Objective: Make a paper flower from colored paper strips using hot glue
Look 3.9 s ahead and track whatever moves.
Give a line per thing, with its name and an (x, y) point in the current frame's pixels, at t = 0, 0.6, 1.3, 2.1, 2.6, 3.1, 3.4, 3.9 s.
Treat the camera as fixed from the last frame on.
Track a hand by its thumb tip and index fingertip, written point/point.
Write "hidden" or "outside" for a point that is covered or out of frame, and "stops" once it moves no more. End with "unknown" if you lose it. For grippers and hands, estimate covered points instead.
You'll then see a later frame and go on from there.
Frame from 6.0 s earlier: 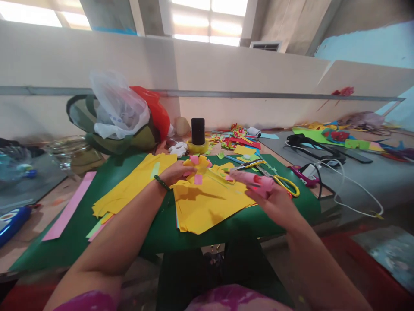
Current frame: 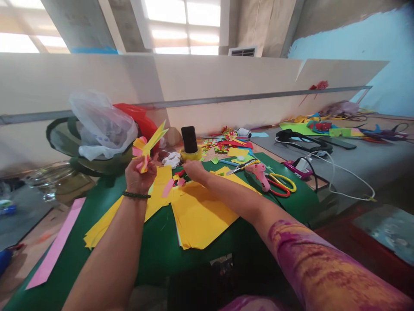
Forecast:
yellow and pink paper flower: (145, 150) (147, 151) (143, 152) (150, 155) (150, 153) (155, 153) (156, 156) (158, 157)
large yellow paper sheet: (207, 213) (207, 213) (207, 213) (207, 213) (207, 213) (207, 213) (207, 213) (212, 220)
left hand: (146, 156)/(143, 155) (148, 156)/(144, 156) (145, 156)/(142, 157) (150, 160)/(148, 160) (151, 158)/(148, 158) (154, 160)/(152, 158) (156, 160)/(154, 160) (158, 160)/(154, 161)
right hand: (188, 169)/(186, 170) (218, 170)/(213, 171) (189, 199)/(186, 193) (189, 210)/(185, 211) (222, 223)/(210, 195) (233, 250)/(223, 208) (219, 235)/(216, 202) (201, 204)/(205, 186)

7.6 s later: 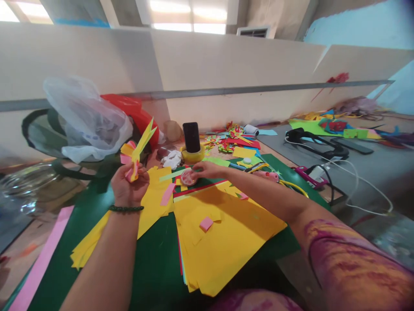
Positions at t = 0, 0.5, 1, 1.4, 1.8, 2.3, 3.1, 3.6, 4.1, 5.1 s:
yellow and pink paper flower: (134, 156) (137, 156) (143, 158) (141, 157) (138, 156) (132, 156) (131, 157) (136, 158) (137, 158) (140, 159)
large yellow paper sheet: (220, 232) (220, 232) (219, 219) (220, 214) (226, 166) (257, 118) (216, 213) (218, 215) (222, 229) (222, 226)
left hand: (134, 163)/(133, 162) (137, 166)/(136, 162) (143, 168)/(141, 164) (142, 168)/(140, 164) (138, 166)/(136, 162) (133, 164)/(132, 160) (132, 166)/(132, 161) (137, 167)/(136, 162) (138, 167)/(136, 163) (140, 167)/(141, 161)
right hand: (192, 177)/(196, 172) (230, 170)/(228, 166) (230, 242)/(218, 240) (222, 243)/(222, 242) (267, 155)/(254, 151) (306, 138)/(295, 119) (219, 247)/(218, 247) (217, 264)/(223, 261) (220, 285)/(227, 280) (223, 258)/(216, 254)

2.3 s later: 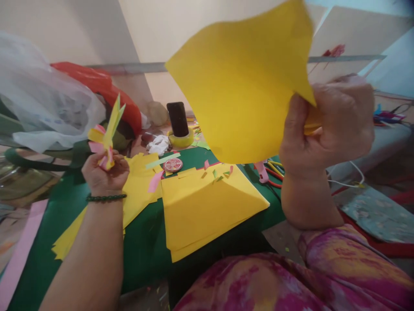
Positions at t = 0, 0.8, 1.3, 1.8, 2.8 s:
yellow and pink paper flower: (105, 143) (105, 144) (112, 145) (113, 145) (116, 145)
large yellow paper sheet: (243, 86) (204, 197) (206, 198) (211, 211) (210, 208)
left hand: (109, 152)/(106, 147) (107, 154)/(106, 148) (114, 155)/(112, 149) (115, 154)/(112, 150) (118, 154)/(119, 148)
right hand: (296, 110)/(286, 84) (208, 228)/(207, 228) (206, 243)/(212, 239) (209, 260)/(215, 255) (212, 237)/(206, 234)

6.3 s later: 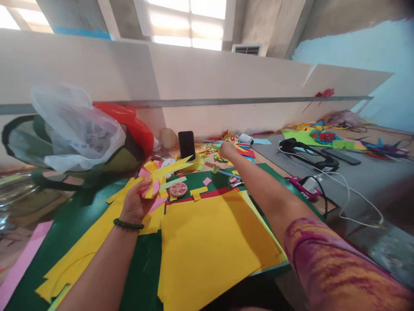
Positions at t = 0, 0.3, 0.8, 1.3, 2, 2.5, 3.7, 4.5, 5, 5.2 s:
yellow and pink paper flower: (153, 176) (150, 175) (171, 186) (176, 185) (209, 157) (220, 163) (221, 174) (218, 184) stops
wide green paper scrap: hidden (221, 147) (218, 180) stops
yellow paper offcut: hidden hidden hidden hidden hidden hidden (107, 238) (98, 245) (105, 240) (108, 238)
left hand: (153, 182)/(149, 179) (149, 181)/(146, 177) (168, 189)/(166, 184) (173, 186)/(175, 182) (165, 184)/(160, 189) (122, 171)/(120, 166) (78, 228)/(72, 226) (112, 228)/(103, 226) unknown

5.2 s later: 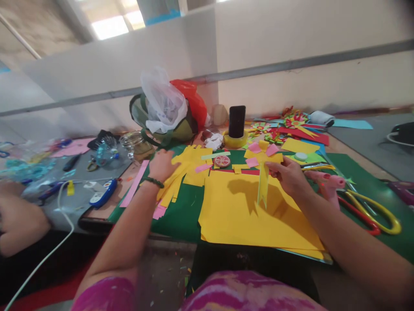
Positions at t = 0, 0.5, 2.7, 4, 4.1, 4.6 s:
yellow and pink paper flower: (263, 157) (254, 161) (211, 170) (217, 172) (214, 166) (214, 166)
left hand: (180, 164)/(174, 155) (235, 161)/(232, 160) (211, 166)/(203, 166) (226, 164)/(232, 155) (236, 192)/(252, 178) (238, 192)/(229, 204)
right hand: (263, 164)/(274, 165) (257, 165)/(263, 165) (248, 196)/(242, 190) (252, 248)/(237, 245) (241, 204)/(227, 207) (345, 169)/(356, 153)

